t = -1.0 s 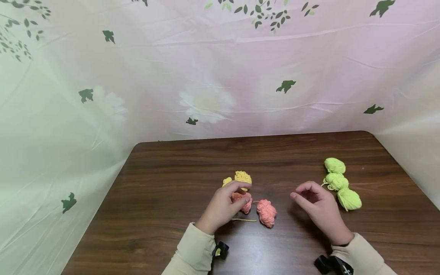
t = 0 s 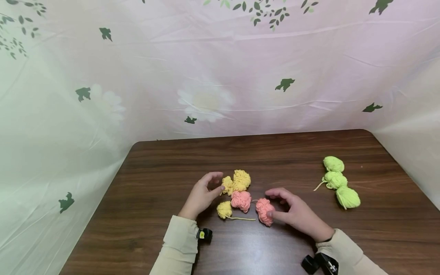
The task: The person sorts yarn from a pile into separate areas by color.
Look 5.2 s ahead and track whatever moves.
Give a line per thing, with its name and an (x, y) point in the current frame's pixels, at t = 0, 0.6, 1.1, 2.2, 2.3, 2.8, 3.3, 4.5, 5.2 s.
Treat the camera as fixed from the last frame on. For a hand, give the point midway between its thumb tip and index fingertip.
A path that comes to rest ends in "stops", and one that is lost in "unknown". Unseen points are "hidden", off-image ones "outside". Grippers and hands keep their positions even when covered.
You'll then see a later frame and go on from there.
small lumpy yellow yarn bundle: (228, 185) (228, 185) (228, 185) (210, 174) (208, 173) (193, 170) (180, 171) (176, 180) (176, 179)
left hand: (226, 182) (230, 183) (231, 185) (211, 175) (209, 174) (194, 170) (180, 171) (175, 179) (174, 173)

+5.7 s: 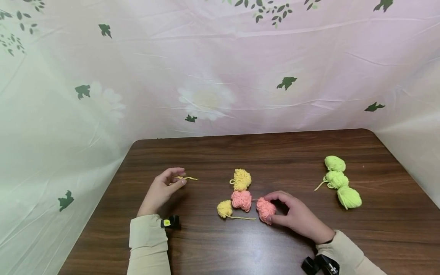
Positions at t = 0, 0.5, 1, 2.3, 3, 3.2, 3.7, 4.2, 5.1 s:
small round yellow yarn ball: (225, 209) (225, 209) (225, 209) (225, 209) (226, 208) (228, 208) (229, 209) (222, 209) (205, 191)
left hand: (186, 177) (197, 186) (210, 195) (227, 211) (225, 211) (224, 211) (224, 211) (219, 207) (199, 189)

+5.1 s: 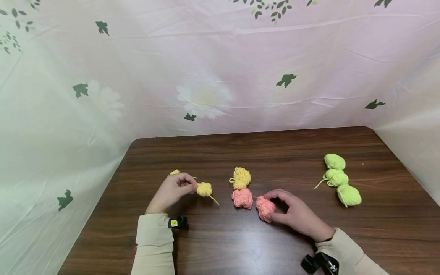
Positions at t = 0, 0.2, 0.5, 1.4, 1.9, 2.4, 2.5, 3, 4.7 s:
small round yellow yarn ball: (204, 189) (197, 183) (184, 173) (164, 165) (157, 167) (149, 170) (149, 170) (145, 177) (166, 182)
left hand: (199, 188) (190, 182) (178, 174) (158, 169) (150, 171) (144, 174) (143, 174) (137, 178) (158, 166)

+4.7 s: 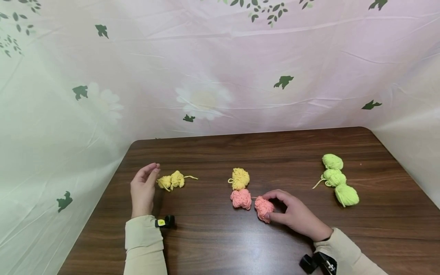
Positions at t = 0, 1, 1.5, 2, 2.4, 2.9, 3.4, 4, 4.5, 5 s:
large yellow yarn ball: (240, 179) (240, 179) (240, 179) (240, 179) (240, 179) (240, 179) (242, 179) (242, 179) (237, 180) (228, 179)
left hand: (157, 167) (204, 167) (219, 173) (224, 176) (231, 181) (232, 183) (238, 184) (236, 186) (233, 184) (224, 178)

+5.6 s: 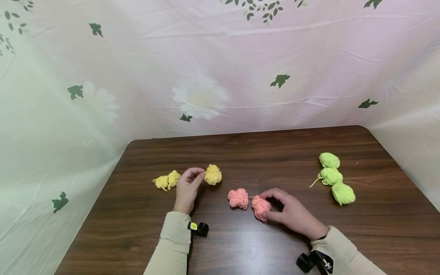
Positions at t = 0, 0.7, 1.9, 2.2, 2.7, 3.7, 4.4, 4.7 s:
large yellow yarn ball: (213, 175) (200, 175) (192, 179) (190, 177) (185, 177) stops
left hand: (207, 174) (191, 173) (183, 174) (180, 174) (175, 175) (199, 177) (227, 187) (235, 191)

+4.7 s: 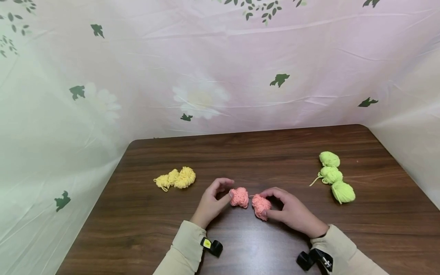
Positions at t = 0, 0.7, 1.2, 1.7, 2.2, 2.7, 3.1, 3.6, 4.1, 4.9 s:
oblong pink yarn ball: (261, 206) (261, 206) (260, 208) (262, 210) (266, 197) (265, 184) (262, 179) (262, 174) stops
round pink yarn ball: (239, 197) (239, 197) (240, 200) (239, 199) (239, 199) (240, 199) (240, 199) (240, 198) (238, 198) (237, 180)
left hand: (236, 189) (245, 198) stops
right hand: (264, 207) (263, 209) (263, 210) (267, 211) (273, 199) (272, 185) (269, 179) stops

